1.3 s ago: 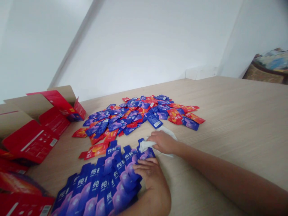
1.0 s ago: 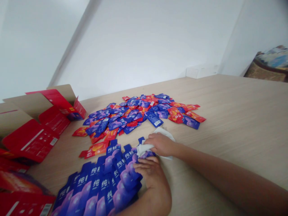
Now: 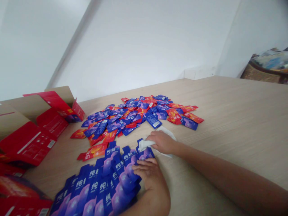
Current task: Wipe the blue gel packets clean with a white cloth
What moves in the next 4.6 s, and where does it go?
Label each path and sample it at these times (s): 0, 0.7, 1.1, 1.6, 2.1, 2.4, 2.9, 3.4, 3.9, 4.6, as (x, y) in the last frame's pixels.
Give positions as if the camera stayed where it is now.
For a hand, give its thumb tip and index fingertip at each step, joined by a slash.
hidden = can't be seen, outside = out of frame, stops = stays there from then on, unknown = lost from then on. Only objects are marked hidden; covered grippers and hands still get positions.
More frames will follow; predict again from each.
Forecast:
white cloth: (150, 143) (147, 147) (147, 148) (146, 151) (150, 143) (147, 147) (150, 144) stops
right hand: (150, 146)/(146, 143) (149, 151)/(145, 148) (149, 152)/(145, 148) (149, 152)/(144, 148) (150, 147)/(147, 144) (150, 149)/(146, 147) (151, 147)/(147, 144) stops

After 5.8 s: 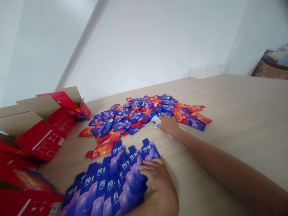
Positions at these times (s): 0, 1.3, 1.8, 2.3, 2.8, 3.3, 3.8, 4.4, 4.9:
white cloth: (158, 121) (160, 142) (162, 137) (163, 134) (163, 135) (164, 135) (164, 136) (162, 142) (159, 142)
blue gel packet: (162, 119) (165, 155) (165, 153) (164, 152) (165, 152) (165, 152) (165, 152) (165, 154) (163, 154)
right hand: (157, 125)/(161, 118) (163, 144)/(159, 139) (165, 139)/(161, 135) (163, 139)/(161, 134) (162, 140)/(161, 135) (164, 140)/(162, 136) (163, 142)/(162, 138) (163, 146)/(160, 141) (160, 147)/(159, 140)

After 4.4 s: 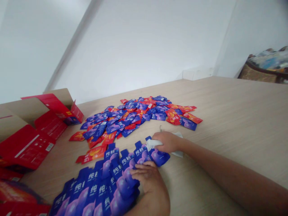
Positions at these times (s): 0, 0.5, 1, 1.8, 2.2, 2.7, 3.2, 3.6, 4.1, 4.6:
white cloth: (156, 143) (152, 143) (153, 140) (152, 151) (153, 150) (152, 146) (152, 143) stops
right hand: (156, 147)/(154, 142) (153, 148)/(153, 141) (153, 143)/(153, 142) (152, 155)/(151, 150) (154, 156)/(151, 149) (151, 149)/(153, 142) (155, 147)/(151, 142) (156, 148)/(152, 144) (156, 147)/(152, 142) (156, 146)/(152, 141)

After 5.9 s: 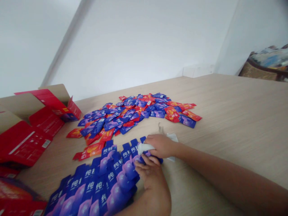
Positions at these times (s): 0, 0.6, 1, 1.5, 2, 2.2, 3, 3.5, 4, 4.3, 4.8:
white cloth: (148, 147) (150, 141) (148, 146) (149, 145) (148, 142) (148, 144) (148, 144) (149, 143) (148, 145) (149, 144) (149, 141)

